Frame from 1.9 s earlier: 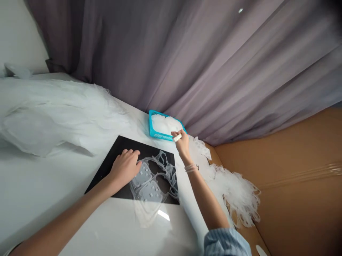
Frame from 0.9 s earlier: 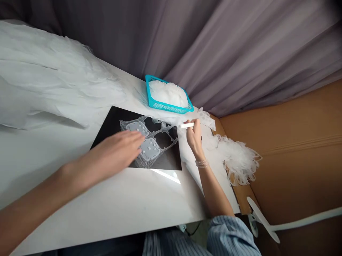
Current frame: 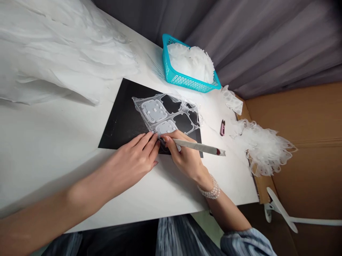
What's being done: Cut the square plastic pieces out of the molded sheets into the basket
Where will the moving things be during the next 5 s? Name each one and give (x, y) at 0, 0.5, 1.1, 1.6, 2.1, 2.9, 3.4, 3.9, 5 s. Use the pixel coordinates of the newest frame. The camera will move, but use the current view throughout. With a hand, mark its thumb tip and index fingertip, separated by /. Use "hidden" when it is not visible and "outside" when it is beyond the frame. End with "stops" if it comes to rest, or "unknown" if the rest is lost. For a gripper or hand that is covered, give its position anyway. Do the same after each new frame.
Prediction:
white craft knife: (192, 146) (186, 167) (163, 180) (277, 147) (291, 133) (284, 134) (260, 118) hidden (278, 123)
translucent molded sheet with cut-out holes: (167, 117) (167, 118) (167, 117) (172, 124) (190, 126) (190, 126) (190, 126) (190, 126) (237, 128)
square translucent plastic piece: (167, 128) (167, 128) (167, 128) (246, 130) (234, 132) (224, 141) (207, 121) hidden hidden
square translucent plastic piece: (154, 110) (154, 110) (154, 110) (154, 110) (154, 110) (154, 110) (154, 110) (154, 110) (223, 126)
right hand: (167, 138)/(160, 140) (164, 145)/(158, 147) (158, 149)/(149, 137) (258, 123)/(252, 127) (282, 121)/(276, 118) (281, 125)/(283, 121) (248, 107)/(240, 104) unknown

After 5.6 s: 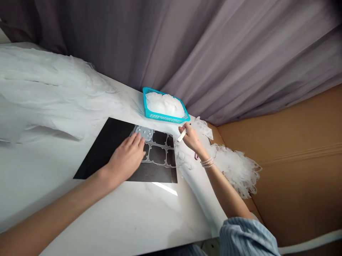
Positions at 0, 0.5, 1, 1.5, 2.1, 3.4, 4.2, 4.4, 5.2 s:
white craft knife: (182, 135) (187, 157) (166, 139) (164, 145) (157, 164) (189, 136) stops
translucent molded sheet with cut-out holes: (152, 147) (148, 152) (146, 155) (145, 154) (145, 154) (138, 135) stops
square translucent plastic piece: (144, 133) (145, 138) (142, 137) (142, 137) (142, 137) (160, 140) (154, 141) stops
left hand: (144, 149)/(148, 138) (136, 163)/(135, 167) (142, 161)/(142, 148) stops
right hand: (177, 130)/(182, 132) (172, 144)/(170, 147) (147, 141)/(144, 142) (144, 145)/(141, 148) (143, 151)/(138, 148) (185, 133)/(177, 132) (184, 135)/(178, 134) stops

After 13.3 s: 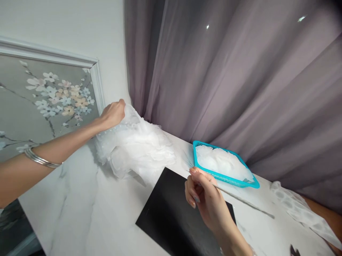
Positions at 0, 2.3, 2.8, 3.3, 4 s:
white craft knife: (235, 197) outside outside outside (205, 204)
full translucent molded sheet: (120, 132) outside (175, 251) (179, 255) (176, 251)
right hand: (191, 167)/(198, 189) (203, 252)/(207, 227) (199, 243)/(211, 255) (203, 217)/(205, 220) (199, 198)/(204, 194)

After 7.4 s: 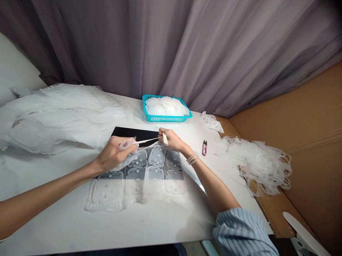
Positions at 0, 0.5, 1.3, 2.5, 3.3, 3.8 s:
white craft knife: (165, 139) (166, 140) (165, 136) (151, 148) (177, 149) (198, 138)
full translucent molded sheet: (140, 176) (140, 174) (143, 171) (137, 168) (137, 168) (65, 177)
left hand: (137, 144)/(128, 155) (142, 140)/(147, 143) (137, 143)/(136, 152) (143, 144)/(144, 140) (129, 148)/(127, 151) unknown
right hand: (161, 139)/(163, 138) (163, 138)/(166, 137) (162, 139)/(165, 136) (148, 144)/(150, 141) (173, 145)/(173, 144) (197, 134)/(197, 133)

